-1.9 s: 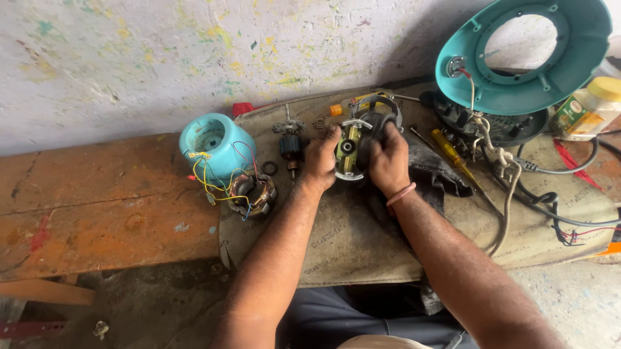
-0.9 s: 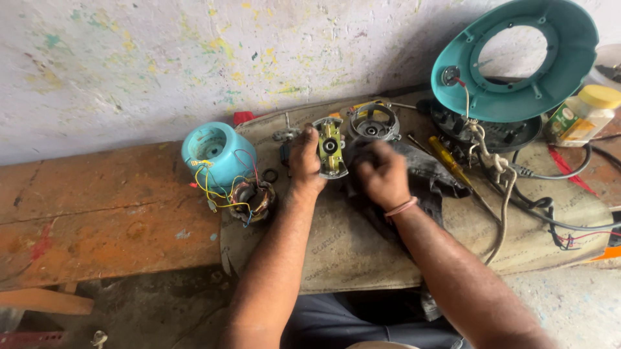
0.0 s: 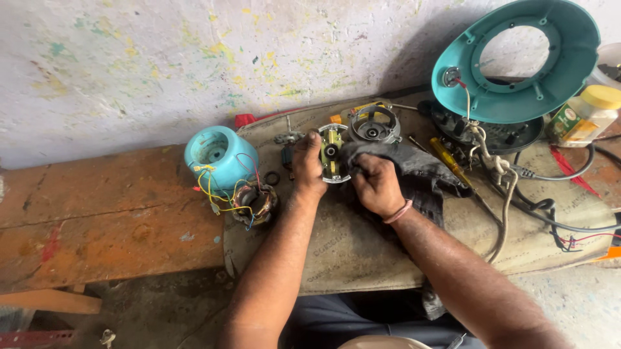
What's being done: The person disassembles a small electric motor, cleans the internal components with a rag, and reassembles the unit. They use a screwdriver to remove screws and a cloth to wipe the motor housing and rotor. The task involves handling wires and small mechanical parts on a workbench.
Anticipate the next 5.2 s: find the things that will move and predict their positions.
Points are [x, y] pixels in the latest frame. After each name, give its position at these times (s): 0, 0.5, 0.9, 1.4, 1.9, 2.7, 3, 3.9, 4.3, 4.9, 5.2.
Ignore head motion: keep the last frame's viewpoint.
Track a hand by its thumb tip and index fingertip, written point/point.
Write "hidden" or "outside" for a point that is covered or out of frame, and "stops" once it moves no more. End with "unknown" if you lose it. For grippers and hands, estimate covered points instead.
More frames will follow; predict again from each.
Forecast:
silver metal motor bracket: [333, 153] [331, 152] [347, 145] [331, 147] [328, 146] [354, 171] [344, 168] [369, 173] [377, 173] [387, 162] [402, 165]
dark grey rag: [412, 179] [410, 184] [415, 179] [414, 184] [412, 188] [403, 197] [457, 184] [445, 155] stops
copper-wound stator with coloured wires: [254, 203] [254, 203] [254, 203] [254, 203] [254, 203] [254, 203] [254, 203] [254, 203] [255, 208] [273, 208] [333, 191]
left hand: [313, 134]/[326, 134] [309, 132]/[318, 131] [335, 155]/[328, 131] [313, 144]/[313, 141] [335, 152]/[329, 143] [357, 178]/[360, 165] [335, 164]/[340, 153] [279, 230]/[238, 220] [277, 219]/[205, 193] [295, 219]/[233, 184] [342, 210]/[299, 157]
right hand: [356, 171]/[351, 163] [353, 172]/[355, 146] [381, 144]/[363, 150] [356, 171]/[354, 166] [347, 170]/[352, 152] [390, 133]/[396, 127] [444, 83]/[471, 70] [365, 188]/[374, 168] [371, 187]/[380, 169] [381, 178]/[392, 161] [397, 181]/[411, 159]

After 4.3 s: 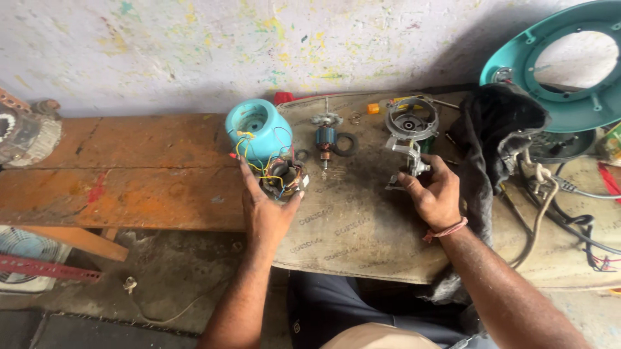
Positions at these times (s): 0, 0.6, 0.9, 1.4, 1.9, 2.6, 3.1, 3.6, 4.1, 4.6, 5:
silver metal motor bracket: [408, 163] [422, 154] [438, 158] [423, 182] stops
copper-wound stator with coloured wires: [283, 180] [301, 182] [362, 174] [371, 171] stops
left hand: [302, 195]/[238, 159] [320, 197]/[265, 154] [368, 195]/[333, 136] [376, 192]/[350, 138] [375, 185]/[337, 133] [359, 147]/[348, 125] [368, 172]/[368, 155] [359, 167]/[361, 164] [361, 169]/[357, 167] [349, 165]/[348, 159] [316, 140]/[313, 127]
right hand: [401, 176]/[412, 160] [412, 168]/[426, 153] [430, 173]/[447, 152] [419, 193]/[435, 174] [412, 201]/[435, 167] [413, 203]/[433, 172] stops

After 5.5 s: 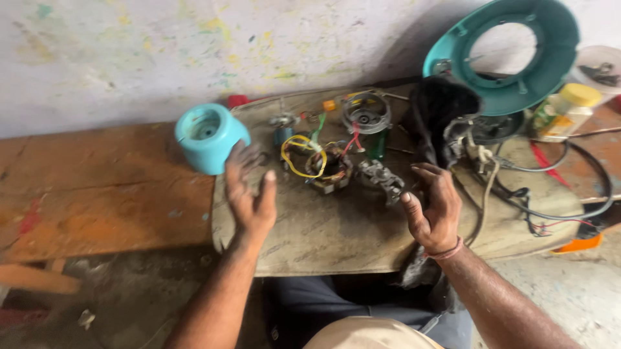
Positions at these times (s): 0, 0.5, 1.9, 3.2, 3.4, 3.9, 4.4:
silver metal motor bracket: [380, 179] [380, 179] [380, 179] [281, 212] [258, 189] [254, 179] [254, 179]
dark grey rag: [441, 131] [437, 148] [434, 269] [480, 205] [422, 223] [416, 243] [393, 216]
left hand: [270, 172]/[243, 142] [288, 198]/[280, 177] [410, 266]/[415, 241] [305, 220]/[280, 196] [273, 196]/[251, 167] [301, 195]/[272, 167] [347, 188]/[302, 136]
right hand: [407, 186]/[422, 165] [454, 120]/[477, 115] [464, 254]/[457, 250] [513, 176]/[512, 166] [424, 165]/[413, 147] [366, 169]/[359, 153] [357, 163]/[361, 155]

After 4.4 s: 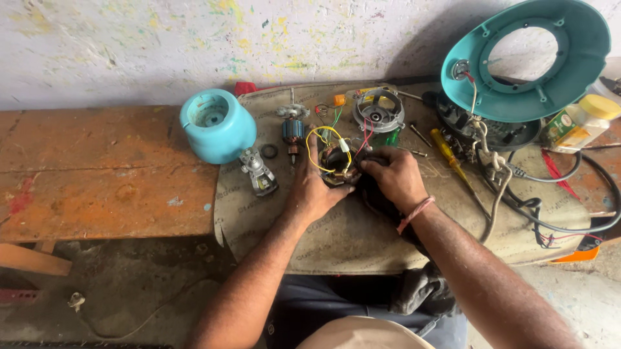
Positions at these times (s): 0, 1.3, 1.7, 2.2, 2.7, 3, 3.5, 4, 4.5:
dark grey rag: [398, 221] [398, 216] [397, 220] [393, 218] [394, 219] [389, 220] [388, 226] [396, 233] [421, 216]
copper-wound stator with coloured wires: [340, 165] [347, 167] [346, 167] [346, 168] [345, 167] [343, 166] [339, 165] [324, 161] [320, 159]
left hand: [353, 189]/[310, 132] [352, 192]/[324, 140] [352, 191]/[325, 141] [353, 192]/[325, 142] [352, 191]/[324, 141] [351, 191]/[324, 142] [350, 190]/[323, 141] [334, 188]/[323, 143] [329, 187]/[319, 141]
right hand: [365, 164]/[369, 156] [366, 158]/[370, 152] [368, 163]/[374, 157] [368, 158]/[374, 156] [363, 155]/[372, 152] [367, 164]/[375, 162] [368, 171]/[372, 170] [359, 167]/[354, 158] [362, 153]/[360, 144]

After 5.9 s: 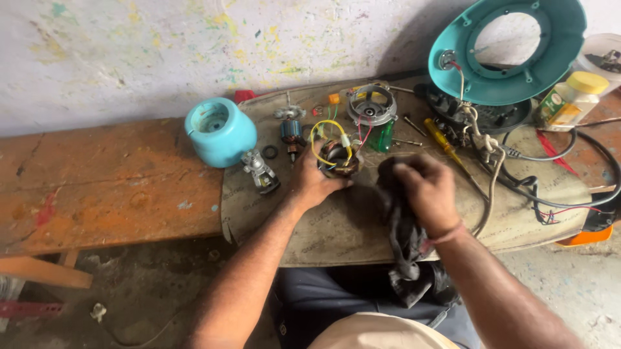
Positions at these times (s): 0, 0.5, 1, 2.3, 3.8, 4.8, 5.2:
dark grey rag: [405, 223] [391, 234] [347, 243] [328, 241] [327, 232] [328, 238] [320, 226]
copper-wound stator with coloured wires: [338, 158] [346, 159] [346, 159] [338, 151] [337, 145] stops
left hand: [352, 182]/[333, 143] [327, 187]/[308, 141] [314, 230]/[322, 218] [311, 171]/[304, 155] [321, 159]/[320, 144] [322, 172]/[322, 147] [305, 162]/[308, 157]
right hand: [395, 172]/[392, 168] [406, 194]/[399, 198] [356, 195]/[352, 198] [326, 173]/[362, 110] [329, 165]/[355, 111] [328, 167]/[353, 114] [328, 165]/[350, 116]

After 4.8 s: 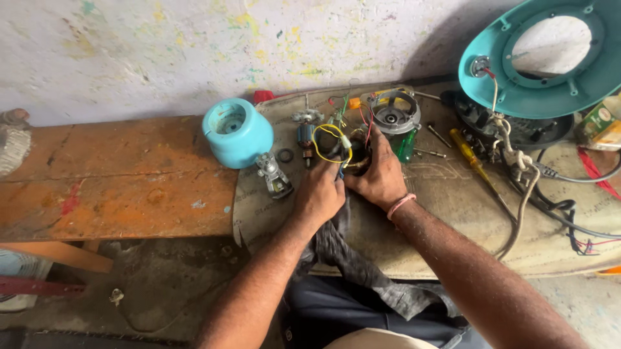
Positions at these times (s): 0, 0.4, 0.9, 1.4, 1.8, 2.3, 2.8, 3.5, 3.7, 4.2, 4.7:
dark grey rag: [340, 247] [333, 234] [335, 248] [338, 245] [337, 251] stops
left hand: [338, 179]/[340, 154] [322, 167]/[325, 163] [338, 181]/[340, 162] [337, 169]/[334, 148] [340, 185]/[341, 162] [338, 186]/[341, 161] [336, 186]/[337, 164] [336, 185]/[340, 162] [332, 181]/[337, 158] [337, 182]/[339, 157] [337, 184]/[340, 158]

